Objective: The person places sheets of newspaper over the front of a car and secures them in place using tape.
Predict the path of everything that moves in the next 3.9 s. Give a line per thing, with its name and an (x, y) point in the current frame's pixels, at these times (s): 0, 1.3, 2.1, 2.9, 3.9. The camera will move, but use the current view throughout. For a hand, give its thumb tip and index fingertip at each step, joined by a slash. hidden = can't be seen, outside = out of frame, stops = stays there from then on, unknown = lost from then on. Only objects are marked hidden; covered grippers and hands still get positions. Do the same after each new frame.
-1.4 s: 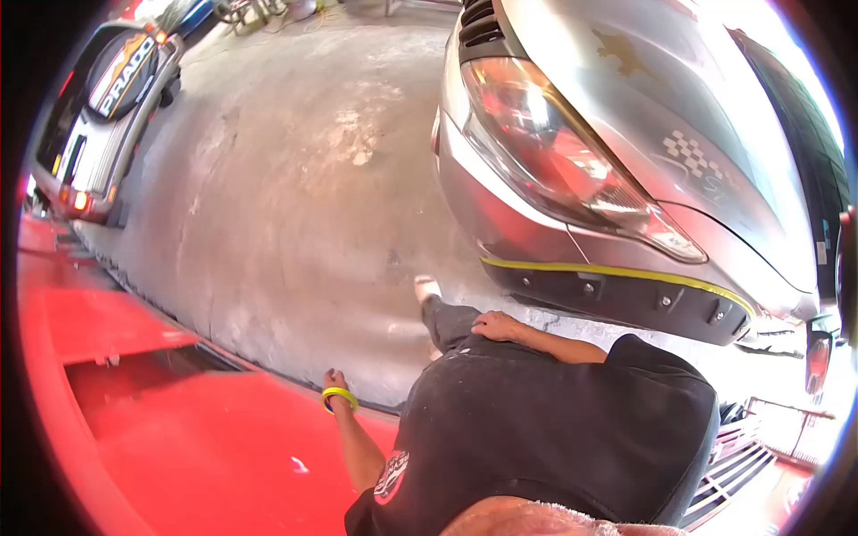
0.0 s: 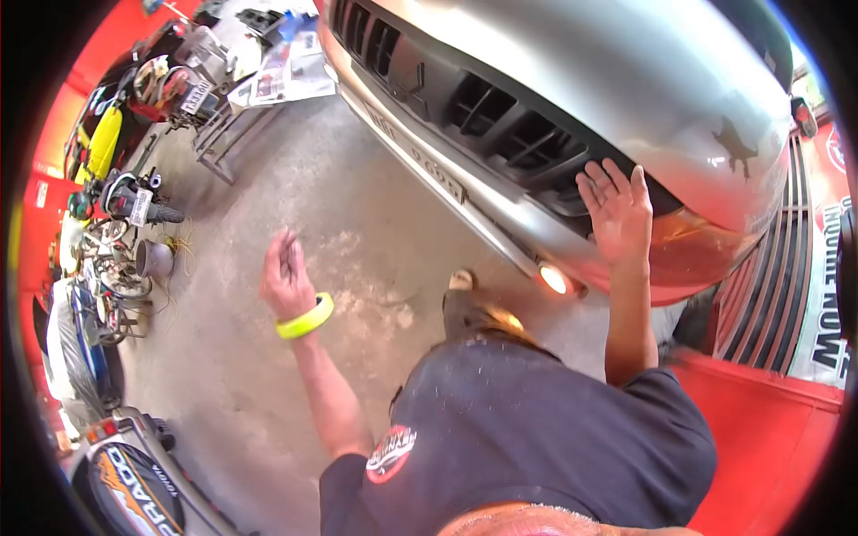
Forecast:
yellow-green masking tape roll: (306, 318) (336, 55) (338, 63) (348, 63) (348, 69)
left hand: (290, 239)/(280, 222) (377, 9)/(396, 12) (381, 19)/(407, 23) (388, 26)/(405, 23) (389, 25)/(410, 26)
right hand: (642, 165)/(604, 153) (570, 91)/(568, 90) (566, 115)/(567, 109) (573, 116)/(569, 106) (574, 120)/(568, 111)

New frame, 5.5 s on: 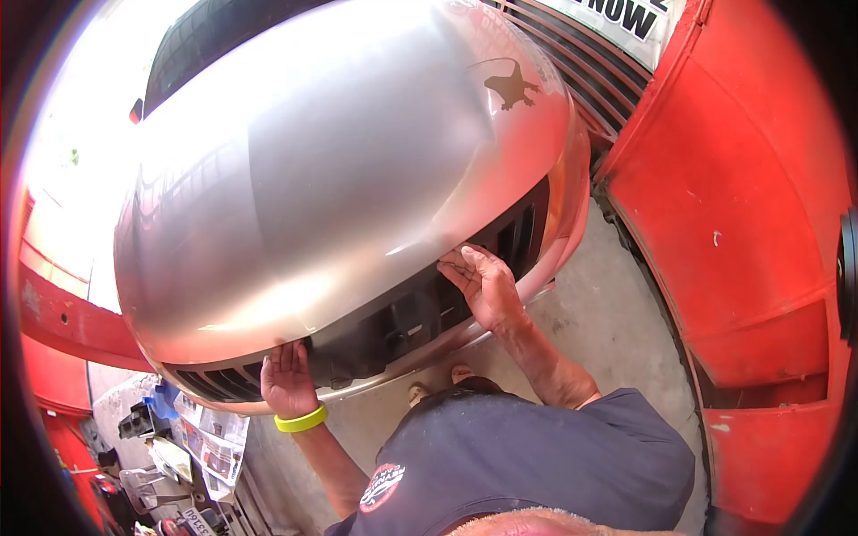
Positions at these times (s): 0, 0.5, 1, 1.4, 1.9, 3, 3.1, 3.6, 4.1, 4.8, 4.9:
yellow-green masking tape roll: (300, 421) (282, 431) (275, 428) (267, 426) (267, 425) (271, 424) (270, 423) (277, 423) (262, 428) (229, 430) (230, 431)
left hand: (264, 360)/(273, 340) (241, 375)/(248, 353) (235, 372)/(243, 351) (231, 369)/(242, 351) (233, 366)/(239, 352) (236, 368)/(239, 354) (236, 368)/(239, 355) (239, 370)/(241, 354) (230, 372)/(237, 356) (210, 375)/(218, 359) (209, 376)/(218, 360)
right hand: (470, 250)/(455, 244) (602, 191)/(583, 153) (478, 246)/(472, 238) (470, 244)/(460, 240) (452, 252)/(439, 242) (444, 264)/(425, 257) (444, 264)/(425, 257) (441, 261)/(422, 259) (437, 264)/(423, 259) (424, 271)/(415, 261) (424, 269)/(414, 258)

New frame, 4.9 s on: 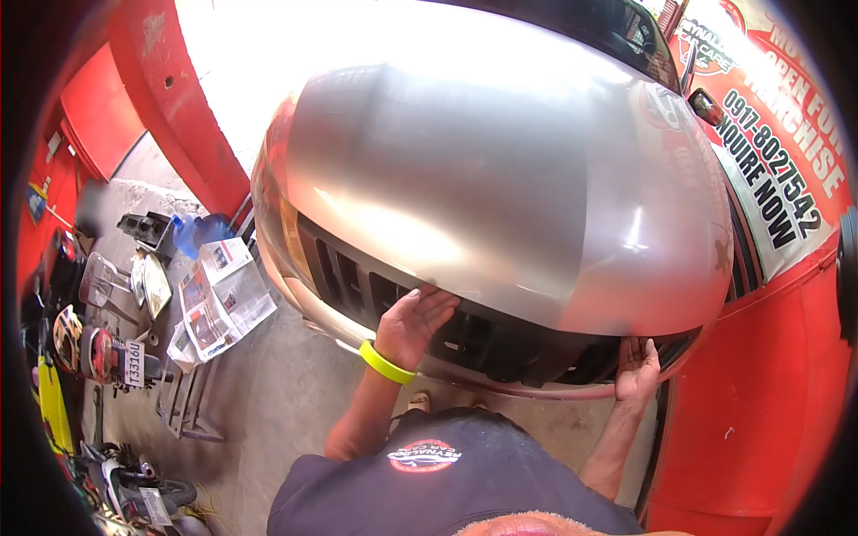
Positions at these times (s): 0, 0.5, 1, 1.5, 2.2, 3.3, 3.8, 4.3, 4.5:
yellow-green masking tape roll: (386, 363) (401, 369) (406, 370) (410, 372) (420, 379) (433, 372) (449, 356) (426, 351) (373, 404)
left hand: (414, 293)/(436, 285) (420, 296)/(442, 283) (421, 295)/(445, 282) (426, 296)/(444, 284) (440, 304)/(462, 292) (461, 302)/(467, 283) (470, 285)/(489, 278) (463, 286)/(469, 280) (405, 339)/(413, 326)
right hand: (652, 341)/(645, 329) (645, 342)/(638, 330) (635, 344)/(625, 330) (638, 342)/(628, 329) (631, 345)/(625, 330) (611, 338)/(595, 326) (601, 311)/(588, 294) (607, 314)/(588, 287) (576, 328)/(547, 308)

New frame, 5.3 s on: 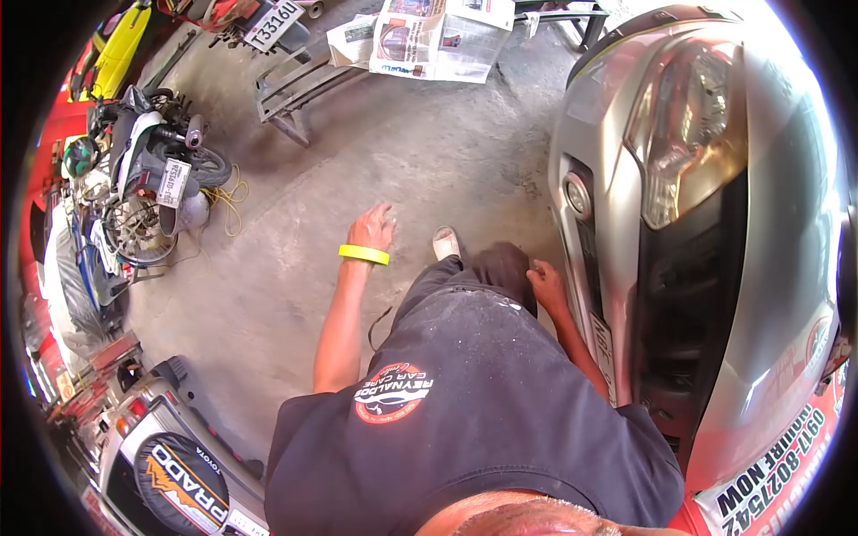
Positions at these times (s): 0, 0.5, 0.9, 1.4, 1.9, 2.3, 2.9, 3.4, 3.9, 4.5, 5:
yellow-green masking tape roll: (363, 255) (351, 132) (367, 84) (372, 63) (362, 4) (345, 2) (441, 9) (595, 60) (676, 73) (687, 77) (707, 80)
large newspaper sheet: (436, 36) (436, 36) (436, 36) (451, 23) outside (424, 25) (498, 181) (611, 272) (645, 242) (648, 244) (659, 239)
left hand: (393, 222)/(387, 206) (369, 103)/(362, 99) (385, 69)/(376, 77) (393, 52)/(387, 56) outside/(416, 5) (415, 17)/(431, 13) (474, 47)/(505, 41) (637, 90)/(638, 93) (720, 94)/(713, 94) (731, 97)/(723, 95) (743, 104)/(733, 101)
right hand: (529, 271)/(536, 260) (508, 144)/(515, 141) (515, 173)/(523, 182) (430, 87)/(445, 87) (412, 30)/(432, 14) (440, 100)/(452, 86) (615, 267)/(616, 263) (684, 415)/(687, 409) (696, 386)/(693, 378) (689, 395)/(689, 389) (672, 406)/(666, 402)

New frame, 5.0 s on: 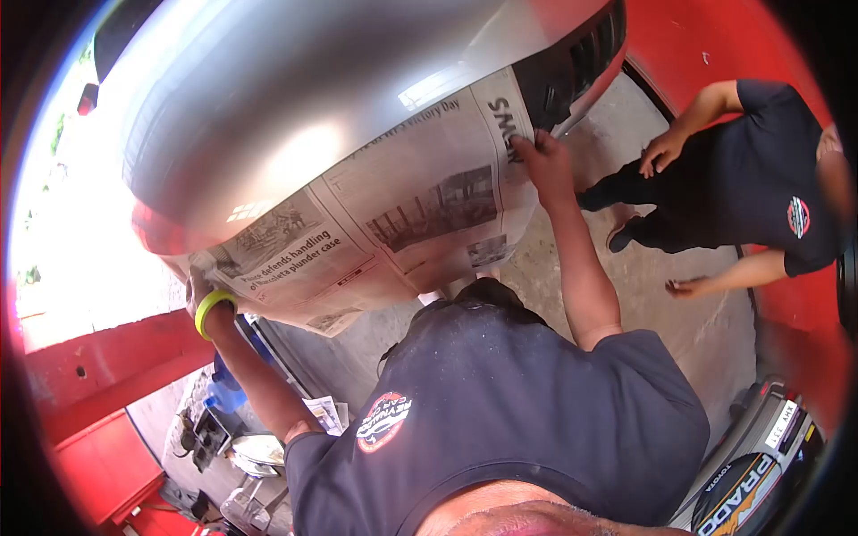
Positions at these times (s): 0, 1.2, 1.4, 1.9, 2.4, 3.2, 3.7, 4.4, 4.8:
yellow-green masking tape roll: (213, 310) (206, 297) (224, 336) (345, 302) (343, 296) (330, 303) (319, 309) (274, 316) (272, 315)
large newspaper sheet: (369, 221) (356, 246) (356, 246) (377, 234) (376, 232) (380, 242) (354, 251) (359, 243) (367, 241)
left hand: (198, 267)/(204, 265) (184, 263)/(186, 267) (191, 305)/(185, 305) (308, 231)/(270, 224) (303, 231)/(274, 223) (295, 235)/(260, 233) (292, 234)/(255, 234) (244, 255)/(217, 245) (233, 256)/(213, 243)
right hand: (529, 139)/(529, 143) (518, 132)/(533, 122) (515, 131)/(528, 126) (590, 91)/(598, 67) outside (228, 29)/(188, 56) (375, 242)/(356, 222) (442, 219)/(448, 179) (443, 209)/(450, 168)

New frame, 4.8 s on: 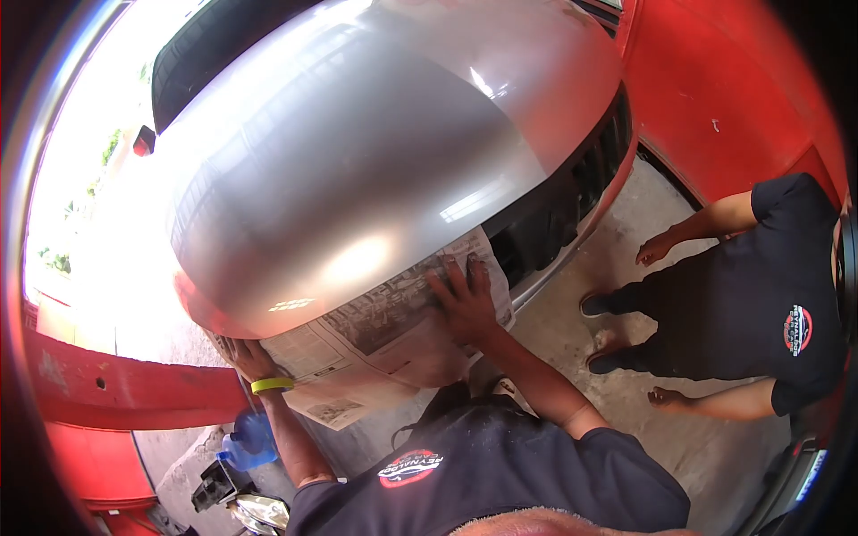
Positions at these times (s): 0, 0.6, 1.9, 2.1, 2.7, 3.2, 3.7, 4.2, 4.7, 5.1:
yellow-green masking tape roll: (272, 385) (260, 379) (238, 394) (282, 379) (353, 364) (373, 376) (370, 377) (383, 368) (411, 300) (445, 268)
large newspaper sheet: (369, 335) (356, 341) (353, 327) (374, 316) (326, 323) stops
left hand: (244, 329)/(230, 315) (239, 327)/(226, 315) (312, 364)/(318, 344) (385, 383)/(400, 374) (429, 353)/(436, 345) (419, 374)/(436, 360) (404, 378)/(423, 366) (383, 380)/(404, 369) (386, 340)/(390, 305) (391, 281)/(396, 261)
right hand: (426, 311)/(428, 274) (425, 305)/(438, 268) (433, 300)/(441, 267) (453, 307)/(464, 274) (419, 340)/(419, 309) (371, 402)/(334, 349) (365, 395)/(334, 340) (368, 390)/(336, 323) (444, 257)/(416, 247) (440, 317)/(438, 290)

